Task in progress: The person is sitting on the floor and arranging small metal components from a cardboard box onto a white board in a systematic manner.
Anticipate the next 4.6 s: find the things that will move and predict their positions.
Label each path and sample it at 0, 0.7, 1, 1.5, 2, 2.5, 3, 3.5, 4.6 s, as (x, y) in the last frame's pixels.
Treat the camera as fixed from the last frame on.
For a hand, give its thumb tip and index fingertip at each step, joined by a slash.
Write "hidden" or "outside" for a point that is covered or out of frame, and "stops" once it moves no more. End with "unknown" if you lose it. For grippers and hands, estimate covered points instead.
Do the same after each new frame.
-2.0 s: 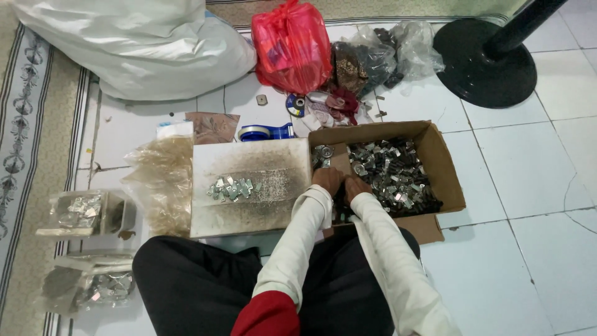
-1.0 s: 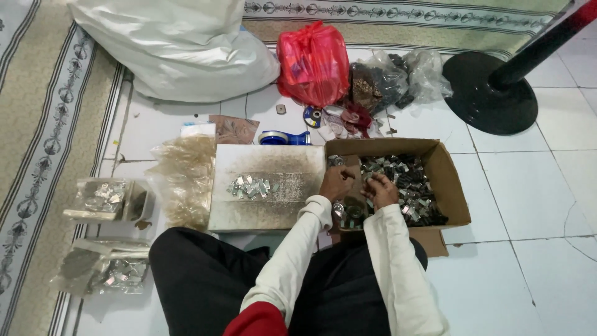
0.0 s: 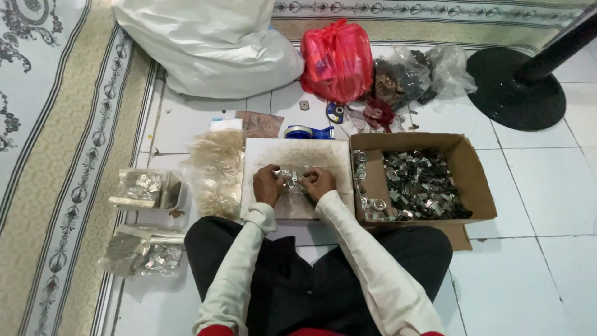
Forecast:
left hand: (285, 179)/(280, 170) (368, 176)/(368, 177) (357, 180)/(356, 185) (361, 179)/(360, 185) (367, 176)/(365, 176) (369, 179)/(367, 178) (369, 169)/(368, 173) (371, 169)/(376, 165) (279, 169)/(281, 163)
right hand: (303, 182)/(305, 177) (375, 195)/(375, 190) (371, 190)/(371, 191) (376, 191)/(373, 189) (380, 183)/(384, 175) (380, 181)/(383, 180) (376, 190)/(378, 185) (380, 179)/(381, 174) (334, 172)/(331, 162)

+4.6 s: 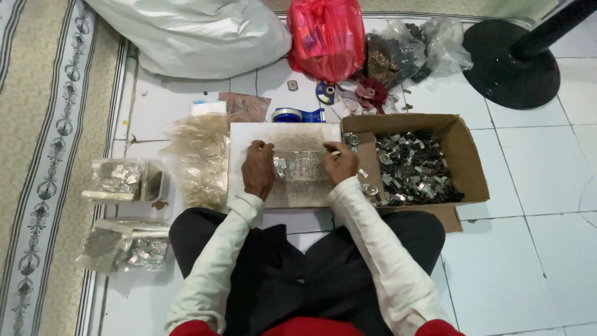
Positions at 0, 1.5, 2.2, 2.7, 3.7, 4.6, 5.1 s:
small silver metal clip: hidden (380, 158) (292, 167) hidden hidden hidden hidden
small silver metal clip: hidden hidden hidden hidden hidden (357, 157) (274, 163)
left hand: (269, 154)/(272, 148) (370, 155)/(375, 157) (271, 161)/(272, 155) (303, 154)/(305, 148) (350, 154)/(351, 150) (353, 156)/(355, 151) (271, 157)/(273, 152)
right hand: (327, 156)/(324, 146) (382, 162)/(384, 156) (295, 171)/(293, 164) (344, 152)/(347, 147) (358, 164)/(360, 161) (368, 156)/(370, 154) (296, 167)/(296, 160)

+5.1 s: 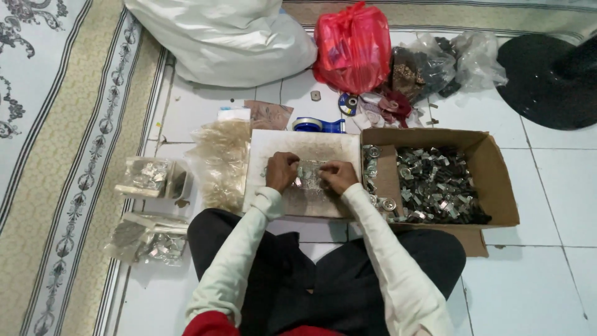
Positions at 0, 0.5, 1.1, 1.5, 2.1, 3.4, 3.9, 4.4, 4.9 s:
small silver metal clip: hidden hidden hidden hidden (389, 173) (297, 178) hidden hidden hidden
left hand: (296, 164)/(299, 160) (331, 161)/(334, 155) (373, 172)/(372, 177) (372, 177)/(369, 182) (379, 177)/(373, 181) (293, 167)/(296, 161) (323, 161)/(326, 156) (381, 165)/(378, 172) (378, 163)/(374, 169)
right hand: (320, 175)/(320, 169) (374, 162)/(377, 158) (386, 191)/(386, 186) (388, 182)/(388, 182) (397, 176)/(396, 174) (311, 176)/(310, 171) (369, 166)/(368, 159) (384, 181)/(383, 181) (384, 181)/(383, 176)

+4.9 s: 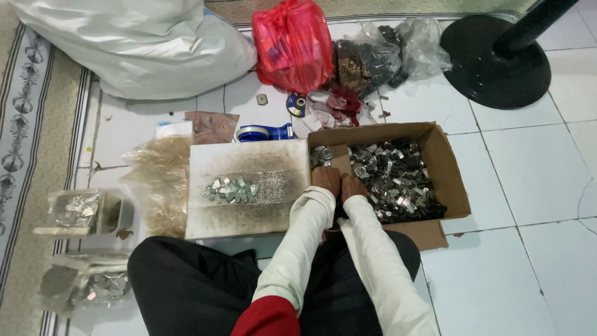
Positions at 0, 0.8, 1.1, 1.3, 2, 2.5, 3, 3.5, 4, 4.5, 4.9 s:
left hand: (334, 170)/(332, 176) (340, 175)/(334, 188) (343, 182)/(338, 182) (343, 176)/(344, 174) (341, 173)/(346, 163) (253, 183)/(253, 180) (254, 179)/(255, 172) (335, 170)/(333, 173) (329, 180)/(326, 174) (327, 172)/(326, 176) (337, 176)/(336, 182)
right hand: (346, 184)/(344, 179) (353, 190)/(350, 187) (353, 180)/(353, 177) (356, 179)/(360, 175) (359, 168)/(363, 162) (281, 187)/(282, 180) (320, 168)/(324, 162) (339, 187)/(339, 184) (345, 183)/(339, 184) (357, 180)/(350, 171) (358, 175)/(355, 167)

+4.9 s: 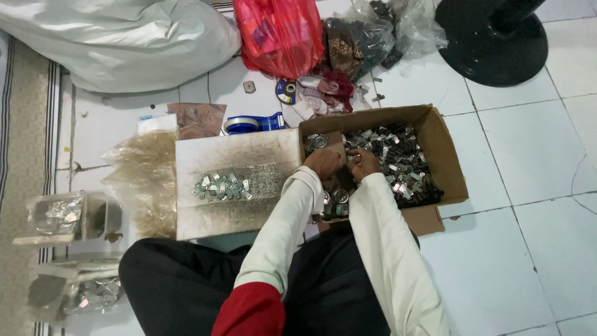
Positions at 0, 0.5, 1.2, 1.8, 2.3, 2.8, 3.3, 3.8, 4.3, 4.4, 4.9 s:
small silver metal clip: (355, 158) (352, 153) (355, 152) (228, 192) hidden hidden hidden hidden hidden hidden hidden
small silver metal clip: hidden hidden hidden hidden hidden hidden hidden hidden (324, 166) (324, 166) (304, 168)
left hand: (332, 160)/(331, 166) (335, 160)/(330, 162) (334, 160)/(338, 154) (215, 190)/(216, 183) (211, 192)/(210, 188) (309, 170)/(314, 164) (308, 156)/(316, 151) (305, 153)/(311, 148) (325, 158)/(329, 152) (326, 158)/(329, 155) (302, 168)/(302, 164)
right hand: (354, 157)/(350, 149) (351, 158)/(350, 148) (356, 152)/(359, 150) (245, 187)/(243, 179) (265, 184)/(262, 174) (358, 159)/(359, 154) (331, 160)/(334, 153) (315, 156)/(321, 154) (332, 162)/(334, 155) (333, 165)/(334, 154) (327, 155)/(330, 148)

